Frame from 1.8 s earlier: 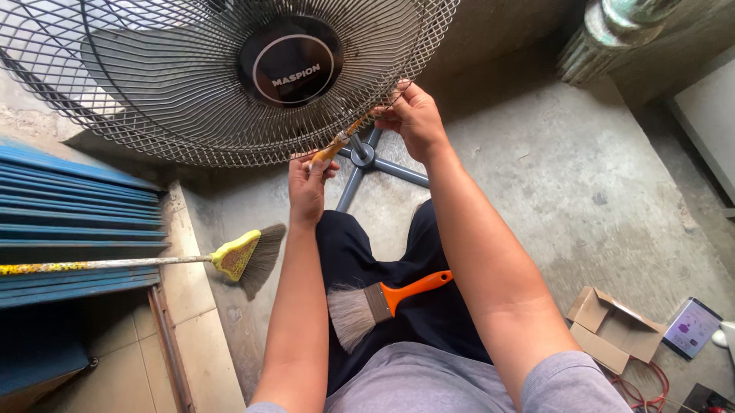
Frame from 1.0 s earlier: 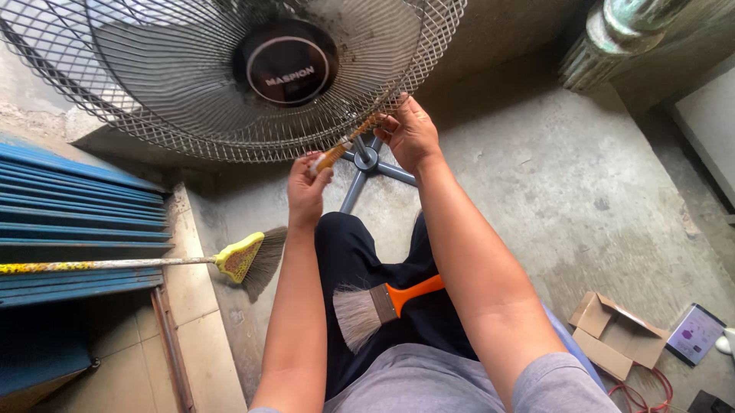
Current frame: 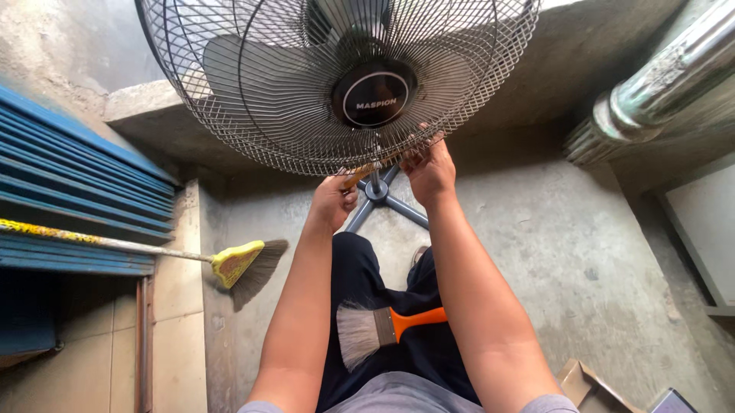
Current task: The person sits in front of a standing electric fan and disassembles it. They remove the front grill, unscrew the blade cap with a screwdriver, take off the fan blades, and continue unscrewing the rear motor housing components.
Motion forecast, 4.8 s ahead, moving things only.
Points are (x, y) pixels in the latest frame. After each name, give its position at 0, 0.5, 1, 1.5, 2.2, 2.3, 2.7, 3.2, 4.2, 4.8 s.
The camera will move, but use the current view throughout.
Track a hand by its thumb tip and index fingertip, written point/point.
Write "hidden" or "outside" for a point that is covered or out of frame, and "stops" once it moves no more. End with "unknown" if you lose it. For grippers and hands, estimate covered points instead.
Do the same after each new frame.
left hand: (349, 166)/(351, 171) (353, 168)/(356, 169) (340, 165)/(342, 158) (354, 166)/(355, 171) (343, 161)/(350, 157) (338, 165)/(346, 159) (345, 162)/(354, 170) (340, 158)/(355, 177) (339, 162)/(350, 175) (341, 163)/(358, 167)

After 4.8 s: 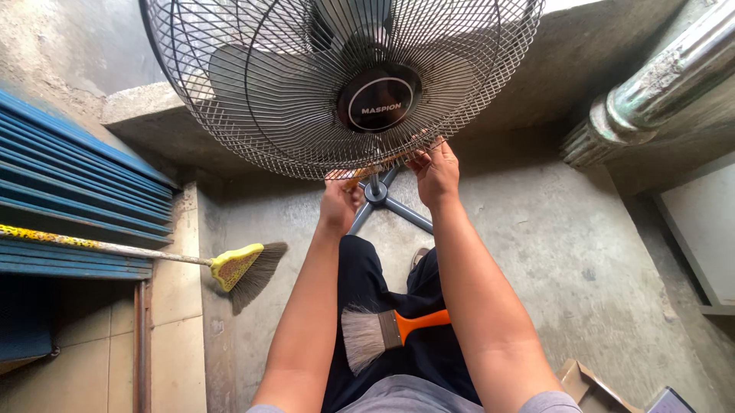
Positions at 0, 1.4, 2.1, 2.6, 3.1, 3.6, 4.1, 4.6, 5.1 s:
yellow screwdriver: (363, 172) (361, 171) (366, 175) (347, 196) (362, 176) stops
left hand: (342, 167)/(359, 170) (337, 166)/(342, 159) (331, 160)/(357, 177) (315, 170)/(312, 178) (326, 166)/(335, 164) (328, 161)/(340, 150) (336, 167)/(336, 159) (331, 165)/(345, 160) (337, 161)/(348, 164)

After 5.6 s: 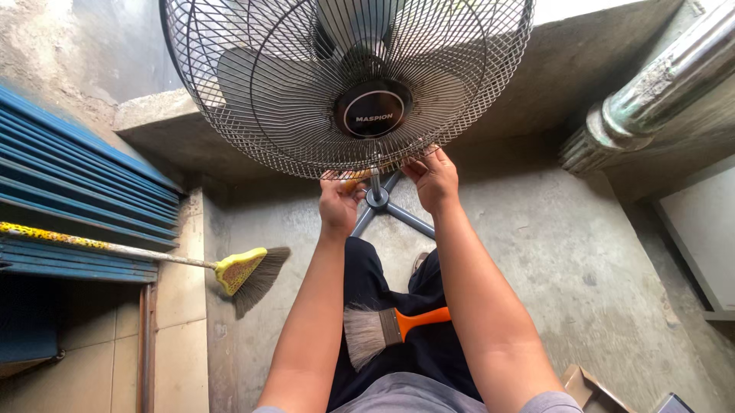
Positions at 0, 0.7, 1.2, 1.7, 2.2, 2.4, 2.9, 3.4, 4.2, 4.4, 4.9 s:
yellow screwdriver: (362, 176) (361, 176) (364, 177) (365, 177) (366, 175) (363, 177) (386, 215) (398, 206) (394, 208) (396, 214) (397, 214)
front wire fan grill with Maspion badge: (370, 102) (370, 102) (370, 102) (370, 102) (370, 102) (370, 102) (370, 102) (364, 100) (353, 99) (356, 89) (368, 84)
left hand: (334, 174)/(341, 166) (334, 170)/(347, 164) (338, 165)/(353, 173) (344, 169)/(346, 175) (332, 172)/(347, 174) (336, 164)/(352, 173) (373, 166)/(372, 161) (379, 161)/(378, 159) (373, 170)/(378, 157) (375, 171)/(379, 165) (382, 171)/(381, 162)
right hand: (429, 138)/(418, 133) (427, 140)/(417, 134) (428, 140)/(419, 133) (428, 137)/(424, 132) (429, 138)/(424, 134) (425, 138)/(421, 133) (423, 141)/(425, 131) (433, 144)/(430, 141) (443, 144)/(422, 138) (445, 142)/(422, 138) (447, 133)/(419, 130)

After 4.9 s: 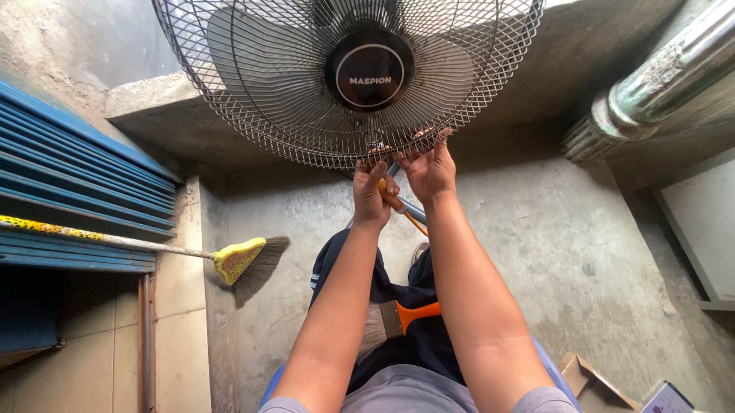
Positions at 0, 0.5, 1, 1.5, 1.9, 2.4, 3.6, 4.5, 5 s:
yellow screwdriver: (397, 205) (396, 212) (395, 208) (385, 228) (381, 239) (377, 241) (367, 245) (367, 240) (374, 228)
front wire fan grill with Maspion badge: (369, 70) (358, 74) (365, 108) (369, 199) (359, 210) (347, 214) (339, 172) (371, 199) (364, 185)
black grill rim ring: hidden hidden (512, 83) (430, 208) (403, 217) (399, 226) (394, 200) (360, 177) (297, 191)
left hand: (383, 161)/(382, 151) (377, 163)/(376, 155) (374, 157)/(376, 154) (360, 170)/(367, 167) (351, 179)/(360, 175) (339, 186)/(352, 181) (376, 193)/(379, 197) (352, 185)/(363, 192) (357, 180)/(357, 179)
right hand: (450, 122)/(421, 118) (452, 132)/(421, 119) (449, 130)/(430, 127) (481, 141)/(437, 130) (475, 141)/(425, 138) (463, 145)/(419, 142) (428, 163)/(424, 170) (411, 192)/(410, 200) (402, 179)/(402, 184)

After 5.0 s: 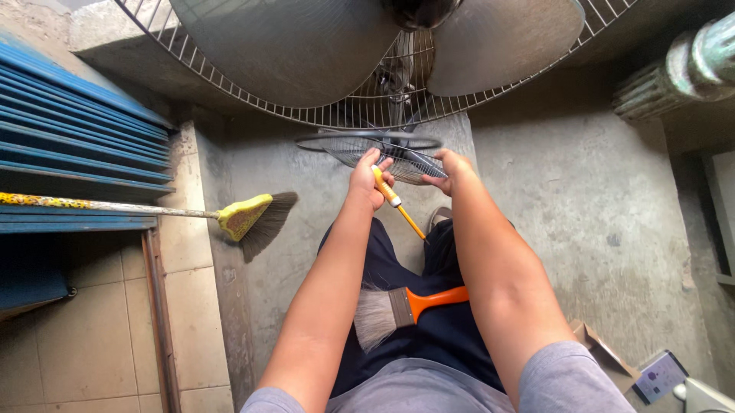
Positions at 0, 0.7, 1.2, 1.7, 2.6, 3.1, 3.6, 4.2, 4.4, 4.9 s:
yellow screwdriver: (394, 200) (391, 174) (435, 148) (440, 146) (438, 143) (451, 147) (462, 117) (389, 110) (382, 120) (376, 124)
front wire fan grill with Maspion badge: (388, 158) (384, 130) (366, 164) (390, 162) (328, 199) stops
black blade cap: (423, 10) (423, 10) (423, 10) (423, 10) (423, 10) (423, 10) (423, 10) (423, 10) (423, 10) outside
left hand: (378, 144)/(377, 140) (379, 106)/(368, 96) (397, 144)/(376, 107) (378, 139)/(367, 140) (396, 141)/(390, 154) (401, 150)/(397, 141) (407, 134)/(401, 105) (402, 120)/(417, 100) (407, 127)/(414, 124) (405, 132)/(405, 135)
right hand: (431, 145)/(429, 149) (389, 156)/(390, 150) (405, 169)/(446, 129) (415, 163)/(441, 138) (422, 145)/(419, 150) (429, 156)/(428, 153) (449, 123)/(447, 122) (409, 141)/(407, 108) (431, 64)/(467, 3) (398, 25)/outside

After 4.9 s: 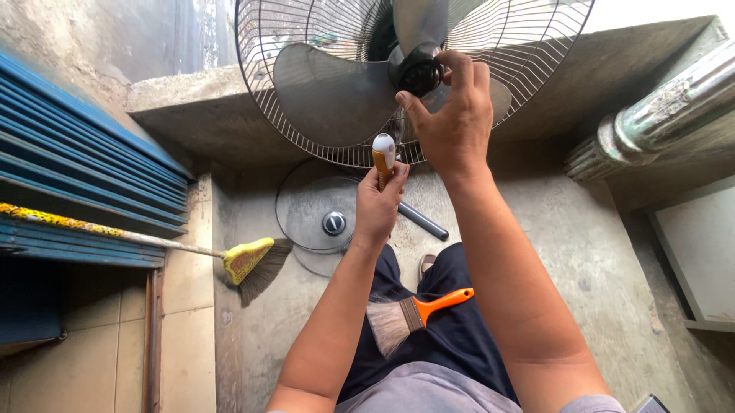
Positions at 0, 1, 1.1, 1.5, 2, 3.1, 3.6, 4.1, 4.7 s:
yellow screwdriver: (384, 164) (333, 174) (331, 168) (327, 158) (332, 160) (319, 154) (331, 156) (337, 161) (342, 164)
left hand: (405, 170)/(405, 172) (349, 148)/(347, 150) (346, 145)/(344, 140) (343, 135)/(343, 142) (346, 139)/(350, 140) (336, 131)/(339, 136) (347, 135)/(352, 136) (351, 142)/(358, 142) (358, 143)/(364, 142)
right hand: (403, 98)/(443, 58) (389, 96)/(439, 47) (389, 95)/(436, 47) (394, 98)/(433, 48) (404, 101)/(422, 61) (414, 100)/(414, 74) (407, 86)/(448, 69) (397, 78)/(430, 58) (405, 72)/(446, 56)

